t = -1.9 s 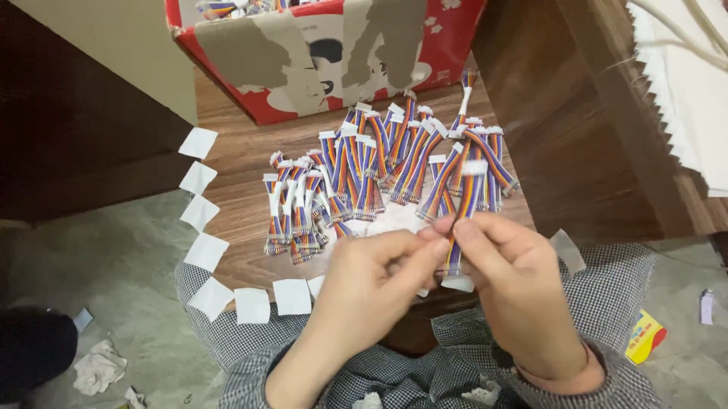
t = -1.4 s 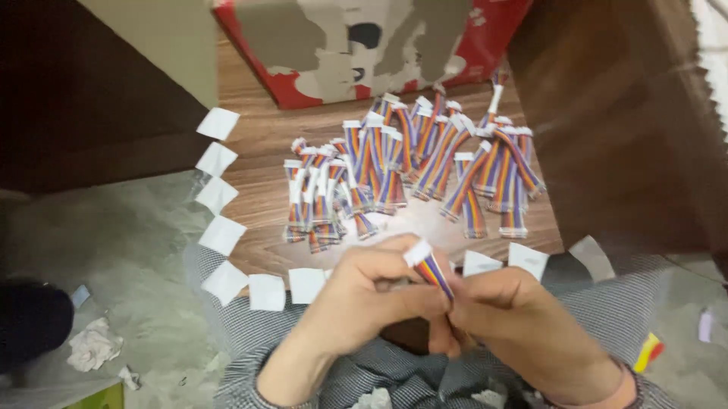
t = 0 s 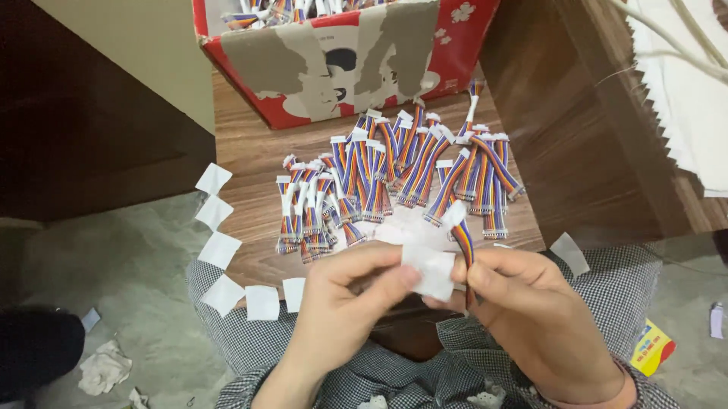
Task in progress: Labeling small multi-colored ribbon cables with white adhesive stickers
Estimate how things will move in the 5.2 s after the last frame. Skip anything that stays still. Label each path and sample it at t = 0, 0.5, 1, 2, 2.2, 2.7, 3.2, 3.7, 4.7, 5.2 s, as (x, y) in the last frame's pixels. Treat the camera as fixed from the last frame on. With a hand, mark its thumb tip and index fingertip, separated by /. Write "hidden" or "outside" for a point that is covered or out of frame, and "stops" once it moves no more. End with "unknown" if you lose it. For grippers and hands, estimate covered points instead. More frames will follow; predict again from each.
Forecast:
multi-colored ribbon cable: (468, 257) (443, 271) (430, 268) (434, 327) (436, 331) (424, 321) (419, 332) (421, 328) (334, 197) (321, 194)
multi-colored ribbon cable: (496, 162) (496, 162) (496, 162) (496, 162) (496, 162) (496, 162) (496, 162) (496, 162) (496, 162) (480, 169)
white square sticker: (429, 272) (434, 292) (408, 271) (428, 323) (435, 322) (425, 324) (413, 327) (414, 323) (346, 227) (321, 194)
left hand: (412, 279)/(414, 256) (445, 287)/(433, 293) (444, 270)/(420, 280) (423, 352)/(418, 342) (424, 379)/(422, 341) (414, 336)/(422, 322) (416, 338)/(412, 330) (431, 338)/(410, 331) (335, 199)/(313, 223) (291, 178)/(296, 175)
right hand: (477, 271)/(450, 275) (452, 293)/(437, 273) (453, 301)/(450, 286) (454, 347)/(437, 307) (458, 340)/(449, 315) (445, 359)/(438, 327) (444, 346)/(430, 331) (448, 345)/(437, 328) (493, 199)/(485, 172) (487, 186)/(481, 160)

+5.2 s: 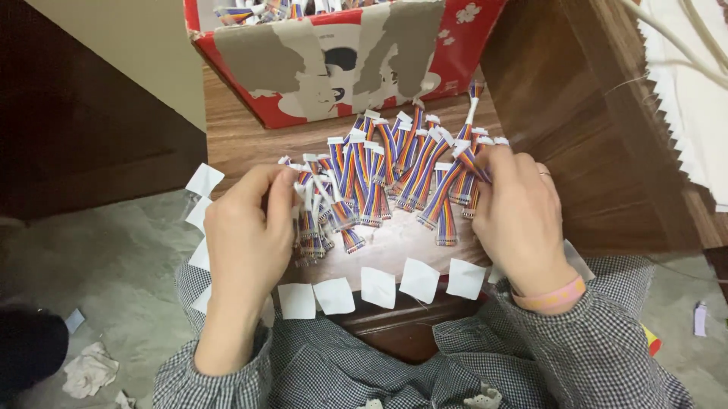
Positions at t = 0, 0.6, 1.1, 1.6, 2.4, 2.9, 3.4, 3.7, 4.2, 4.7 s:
multi-colored ribbon cable: (480, 170) (428, 282) (426, 300) (439, 262) (430, 263) (408, 266) (422, 292) (415, 303) (423, 314) (420, 310)
white square sticker: (205, 180) (205, 180) (205, 180) (200, 176) (406, 299) (392, 281) (407, 298) (411, 300) (420, 312) (418, 307)
left hand: (290, 179)/(294, 176) (416, 269)/(399, 262) (351, 269)/(352, 261) (195, 188)/(194, 188) (400, 296)/(398, 293) (416, 279)/(398, 294) (387, 288)/(395, 307) (403, 327)/(409, 314) (414, 349)/(434, 289) (409, 323)/(414, 313)
right hand: (487, 188)/(482, 161) (433, 283)/(419, 289) (442, 305)/(424, 316) (454, 268)/(433, 273) (441, 275)/(427, 261) (437, 301)/(418, 273) (436, 312)/(436, 297) (433, 329)/(435, 323) (447, 332)/(440, 310) (439, 337)/(432, 308)

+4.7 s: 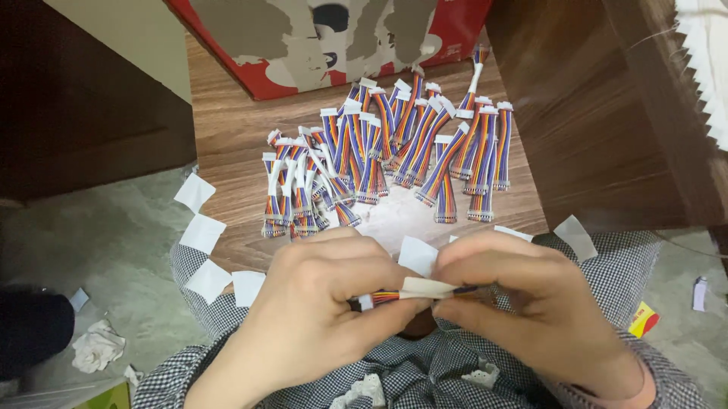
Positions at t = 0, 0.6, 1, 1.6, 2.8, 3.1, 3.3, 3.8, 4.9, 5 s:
multi-colored ribbon cable: (425, 291) (414, 285) (420, 301) (420, 308) (408, 281) (311, 175) hidden hidden hidden hidden
multi-colored ribbon cable: (482, 150) (482, 150) (482, 150) (482, 150) (482, 150) (482, 150) (514, 131) (404, 231) (405, 256) (398, 261)
white square sticker: (427, 289) (411, 284) (415, 301) (418, 307) (414, 280) hidden hidden hidden hidden hidden
left hand: (413, 303)/(419, 293) (411, 301)/(410, 288) (419, 320)/(414, 298) (423, 335)/(414, 313) (405, 267)/(406, 269) (322, 167)/(299, 193) (330, 158)/(305, 185) (394, 230)/(402, 179) (178, 194)/(175, 189) (178, 199)/(176, 198)
right hand: (444, 318)/(437, 287) (443, 305)/(429, 280) (453, 318)/(426, 296) (435, 321)/(432, 310) (446, 286)/(437, 296) (491, 188)/(507, 155) (506, 186)/(507, 151) (434, 271)/(416, 257) (442, 259)/(424, 282) (438, 259)/(418, 282)

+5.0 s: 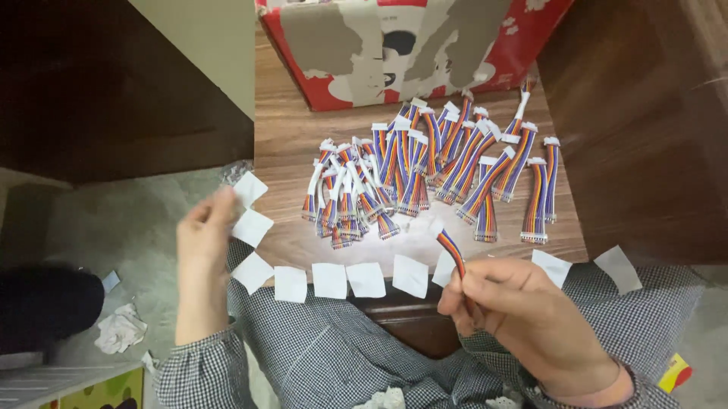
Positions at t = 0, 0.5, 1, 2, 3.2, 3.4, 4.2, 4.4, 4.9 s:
multi-colored ribbon cable: (462, 270) (446, 263) (463, 263) (446, 260) (477, 324) (460, 320) (461, 307) (461, 289) (386, 217)
white square sticker: (250, 189) (402, 273) (438, 295) (432, 270) (463, 328) (449, 322) (449, 308) (448, 290) (376, 211)
left hand: (225, 194)/(221, 193) (399, 274)/(384, 268) (423, 287)/(422, 285) (442, 272)/(421, 278) (452, 373)/(445, 342) (440, 334)/(442, 324) (459, 328)/(440, 304) (455, 312)/(448, 314) (393, 214)/(367, 237)
right hand: (473, 276)/(451, 298) (460, 275)/(433, 286) (465, 281)/(454, 266) (457, 297)/(452, 273) (471, 341)/(463, 326) (470, 345)/(466, 329) (470, 320)/(461, 310) (472, 321)/(445, 301) (521, 230)/(520, 210)

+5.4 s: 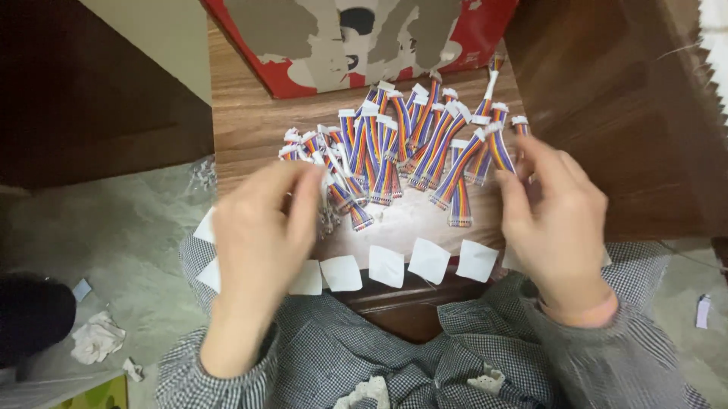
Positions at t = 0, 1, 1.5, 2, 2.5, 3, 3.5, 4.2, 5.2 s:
multi-colored ribbon cable: (504, 162) (399, 317) (410, 281) (417, 271) (409, 282) (424, 257) (399, 260) (400, 276) (409, 320)
white square sticker: (206, 226) (206, 226) (221, 226) (210, 228) (353, 259) (377, 279) (396, 281) (396, 277) (407, 321)
left hand: (320, 177)/(315, 173) (396, 306)/(401, 308) (200, 211)/(194, 208) (203, 217)/(196, 219) (370, 268)/(328, 222) (379, 275)/(376, 266) (406, 271)/(398, 267) (368, 277)/(384, 282) (403, 350)/(402, 322)
right hand: (502, 184)/(510, 143) (410, 311)/(400, 326) (426, 277)/(411, 291) (428, 274)/(409, 279) (423, 284)/(404, 286) (434, 269)/(416, 251) (422, 291)/(408, 260) (425, 294)/(423, 278) (440, 322)/(426, 304)

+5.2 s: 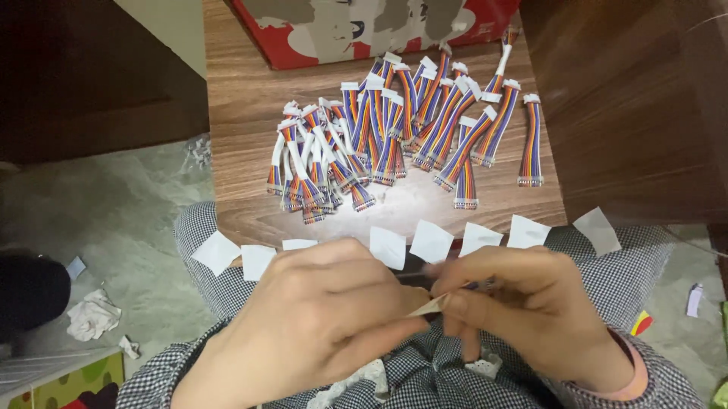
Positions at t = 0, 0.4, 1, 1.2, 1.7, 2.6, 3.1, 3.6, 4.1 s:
multi-colored ribbon cable: (432, 304) (414, 302) (429, 293) (426, 287) (426, 277) (366, 192) (337, 152) stops
multi-colored ribbon cable: (531, 140) (531, 140) (531, 140) (531, 140) (531, 140) (523, 144) (463, 249) (470, 277) (471, 265)
white square sticker: (429, 306) (412, 302) (429, 293) (426, 287) (426, 263) (366, 188) (337, 152) stops
left hand: (418, 336)/(418, 307) (410, 311)/(406, 297) (417, 302)/(421, 284) (432, 294)/(406, 288) (440, 280)/(426, 265) (346, 163)/(343, 156) (428, 212)/(437, 203) (454, 280)/(468, 263) (456, 263)/(463, 256)
right hand: (454, 308)/(441, 290) (439, 315)/(428, 303) (443, 299)/(432, 291) (436, 307)/(427, 287) (430, 294)/(412, 305) (523, 158)/(530, 108) (468, 251)/(454, 256) (469, 279)/(446, 281) (476, 274)/(458, 277)

